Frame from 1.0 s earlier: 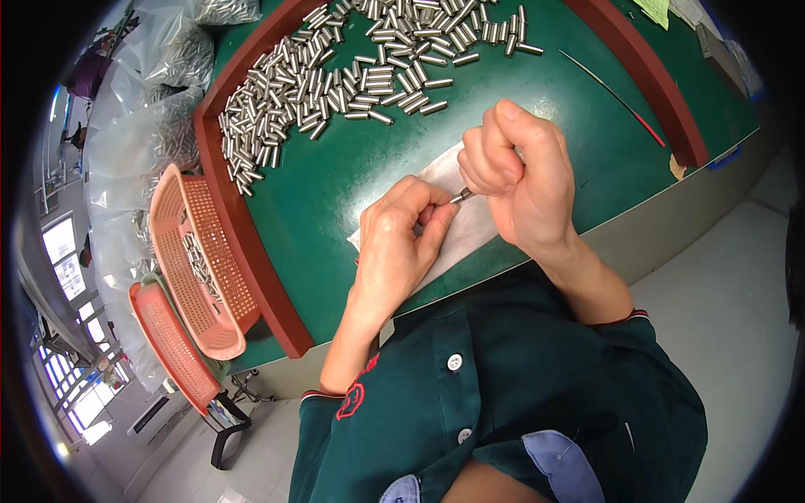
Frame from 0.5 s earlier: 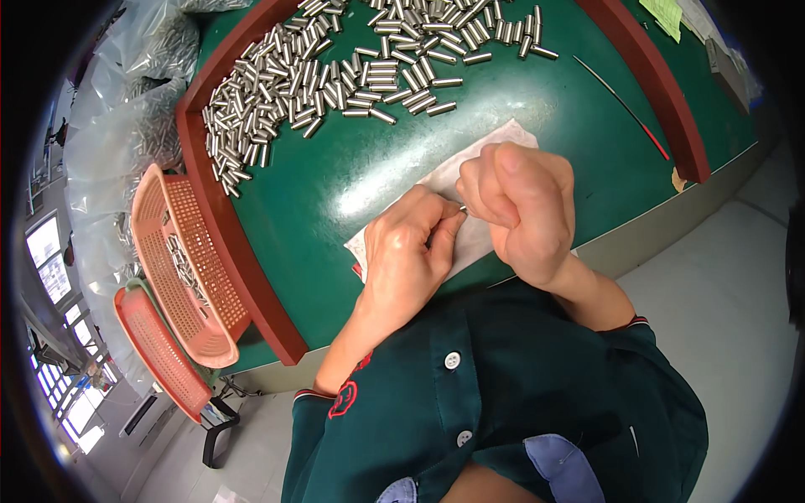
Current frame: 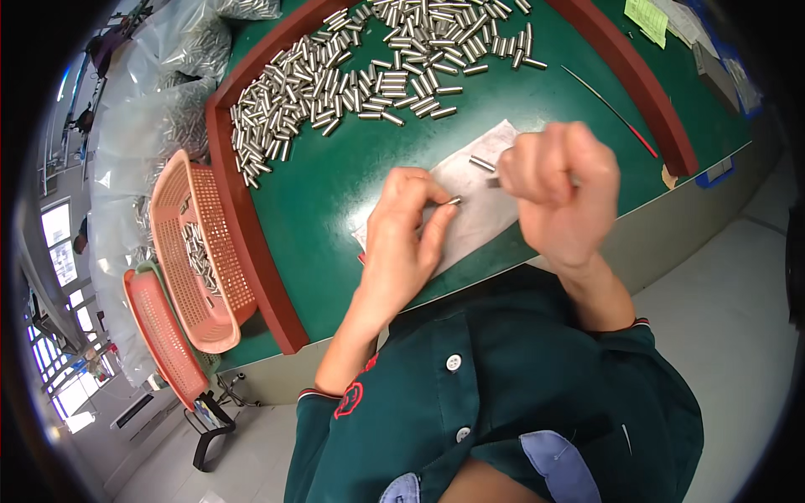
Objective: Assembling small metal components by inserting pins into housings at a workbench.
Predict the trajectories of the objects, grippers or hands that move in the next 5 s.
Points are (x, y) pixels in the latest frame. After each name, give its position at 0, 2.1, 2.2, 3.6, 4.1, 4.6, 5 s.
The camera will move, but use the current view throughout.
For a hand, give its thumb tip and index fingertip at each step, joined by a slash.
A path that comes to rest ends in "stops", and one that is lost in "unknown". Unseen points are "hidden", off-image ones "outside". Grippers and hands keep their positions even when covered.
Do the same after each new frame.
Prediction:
flat metal hand tool: (494, 182) (497, 181) (491, 180) (469, 178) (467, 177) hidden hidden
small steel cylinder: (392, 118) (461, 196) stops
right hand: (563, 125)/(560, 193) (570, 109)/(568, 175) (562, 105)/(561, 172) (516, 99)/(524, 169) (502, 107)/(519, 168) unknown

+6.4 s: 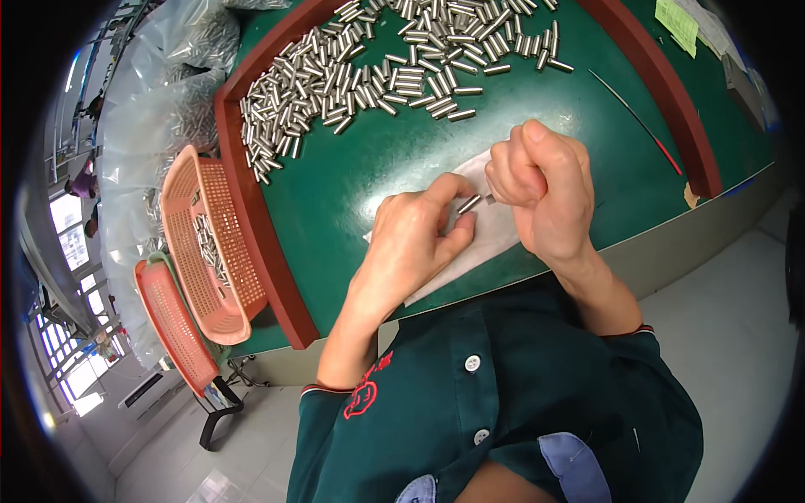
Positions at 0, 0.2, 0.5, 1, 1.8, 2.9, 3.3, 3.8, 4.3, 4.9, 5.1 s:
flat metal hand tool: (491, 199) (494, 191) (488, 196) (485, 194) (480, 194) (506, 185) (508, 183) (492, 189) (493, 191) (487, 187) (495, 186)
small steel cylinder: (462, 114) (462, 114) (462, 114) (462, 114) (462, 114) (460, 118) (478, 197) (476, 203) (476, 201) (475, 199) (418, 202)
left hand: (466, 224)/(460, 203) (465, 215)/(455, 205) (464, 212)/(456, 213) (464, 213)/(456, 213) (466, 215)/(459, 215) (455, 131)/(447, 120) (468, 206)/(460, 203) (466, 214)/(456, 212) unknown
right hand: (532, 122)/(539, 191) (545, 110)/(552, 181) (533, 110)/(543, 182) (528, 112)/(536, 183) (524, 115)/(530, 187) (571, 113)/(570, 182) (568, 110)/(568, 179) (552, 114)/(554, 183) (537, 118)/(546, 182) (545, 109)/(545, 181) (560, 113)/(556, 182)

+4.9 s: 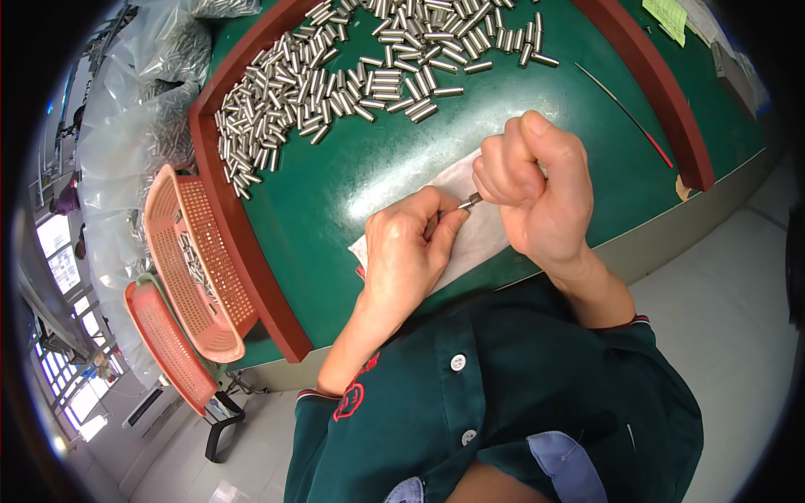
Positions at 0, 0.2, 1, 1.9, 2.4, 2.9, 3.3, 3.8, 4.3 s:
flat metal hand tool: (475, 197) (483, 195) (487, 199) (494, 189) (466, 199) (459, 198) (452, 198) (479, 197) (506, 196)
small steel cylinder: (463, 204) (404, 218) (133, 287) hidden hidden hidden hidden hidden hidden
small steel cylinder: (424, 113) (424, 113) (424, 113) (438, 167) (453, 205) (453, 205) (453, 205) (430, 203) (399, 201)
left hand: (454, 217)/(445, 215) (399, 225)/(405, 220) (146, 281)/(151, 275) (432, 177)/(421, 171) (442, 215)/(437, 211) (443, 216)/(437, 212) (444, 216)/(439, 212) (446, 214)/(440, 214) (372, 172)/(399, 170)
right hand: (534, 112)/(536, 187) (550, 115)/(547, 187) (555, 118)/(559, 188) (565, 112)/(561, 180) (514, 108)/(523, 184) unknown

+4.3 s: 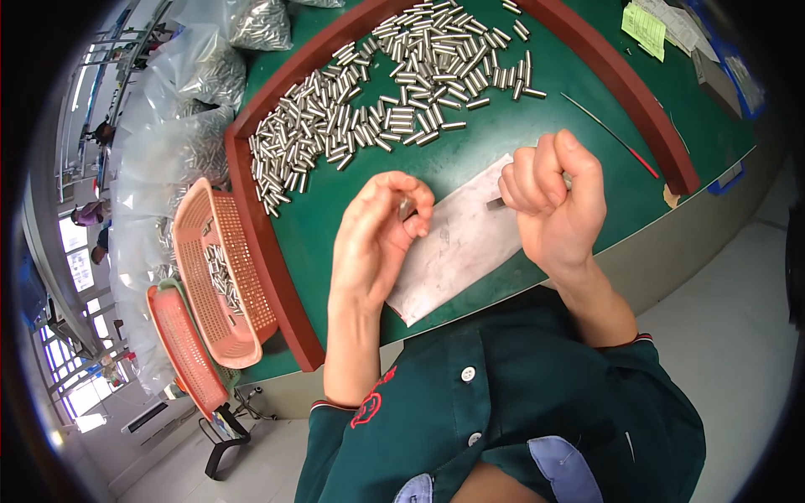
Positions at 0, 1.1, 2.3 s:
flat metal hand tool: (496, 204) hidden (456, 209)
small steel cylinder: (426, 138) (458, 223) (460, 225)
left hand: (386, 188)/(409, 187) (449, 232)/(441, 231) (451, 236)/(443, 234)

